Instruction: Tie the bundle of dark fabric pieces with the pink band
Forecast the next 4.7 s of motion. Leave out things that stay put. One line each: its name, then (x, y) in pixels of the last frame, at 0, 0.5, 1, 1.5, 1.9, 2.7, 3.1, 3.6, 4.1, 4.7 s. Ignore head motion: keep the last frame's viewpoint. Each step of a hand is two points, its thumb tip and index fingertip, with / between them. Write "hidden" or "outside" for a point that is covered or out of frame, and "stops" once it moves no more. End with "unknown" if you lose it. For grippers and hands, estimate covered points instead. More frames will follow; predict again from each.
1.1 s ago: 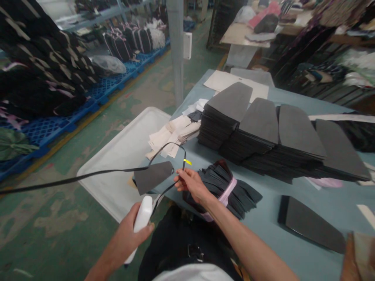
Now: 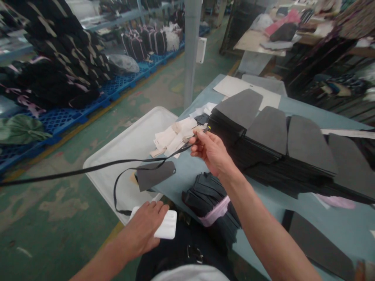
white power bank: (155, 222) (168, 210) (163, 188) (159, 172) (157, 169) stops
black cable with yellow tag: (204, 131) (217, 140) (259, 151) (250, 163) (242, 161) (228, 155) (202, 172) (188, 190) (174, 185) (173, 189)
left hand: (153, 234)/(167, 211) (176, 212)/(184, 212) (164, 192)/(173, 197) (157, 176)/(165, 184) (156, 172)/(163, 180) (151, 174)/(164, 170) (165, 171)/(158, 161) (163, 170)/(157, 161) (161, 172)/(154, 165) (160, 176)/(157, 175)
right hand: (195, 130)/(194, 134) (215, 135)/(214, 137) (266, 147)/(251, 147) (252, 159)/(239, 159) (239, 153)/(229, 156) (218, 145)/(212, 152) (195, 164)/(191, 171) (181, 187)/(179, 190) (169, 185)/(161, 184) (167, 190)/(155, 195)

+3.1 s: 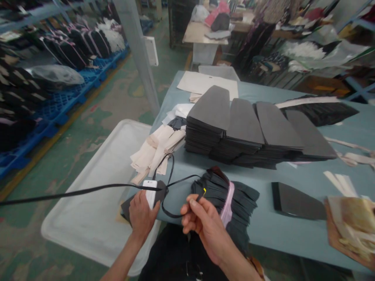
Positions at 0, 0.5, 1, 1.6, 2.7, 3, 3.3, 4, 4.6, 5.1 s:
bundle of dark fabric pieces with pink band: (225, 203) (225, 203) (225, 203) (225, 203) (223, 205) (218, 203) (222, 205) (219, 202) (229, 206) (235, 204)
black cable with yellow tag: (200, 196) (189, 212) (172, 214) (172, 214) (178, 211) stops
left hand: (156, 199)/(144, 191) (154, 199)/(143, 191) (153, 205)/(142, 197) (153, 212)/(148, 208) (200, 226)/(194, 223) (199, 222)/(194, 218) (204, 225)/(199, 220) (206, 228)/(204, 225) (211, 210)/(208, 201) (213, 203)/(216, 204)
right hand: (191, 199)/(187, 201) (181, 216)/(180, 218) (167, 218)/(157, 222) (166, 219)/(155, 232) (235, 216)/(230, 212) (235, 211)/(227, 207) (234, 215)/(226, 211) (231, 215)/(228, 213) (246, 212)/(246, 212) (246, 208)/(245, 207)

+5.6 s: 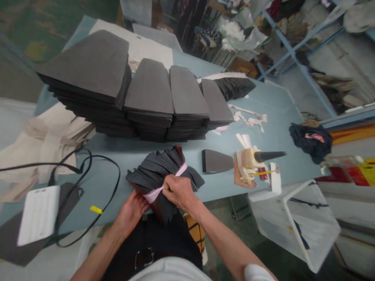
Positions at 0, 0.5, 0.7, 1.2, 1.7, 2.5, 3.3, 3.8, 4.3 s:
bundle of dark fabric pieces with pink band: (164, 181) (152, 206) (148, 203) (168, 181) (166, 181) (163, 184) (162, 182) (163, 187) (163, 181)
right hand: (167, 185)/(167, 188) (164, 191)/(177, 191) (166, 192)/(176, 190) (191, 177)/(180, 174) (192, 170)/(177, 180) (186, 174)/(189, 169) (145, 186)/(145, 176) (140, 185)/(144, 178) (141, 184)/(141, 181)

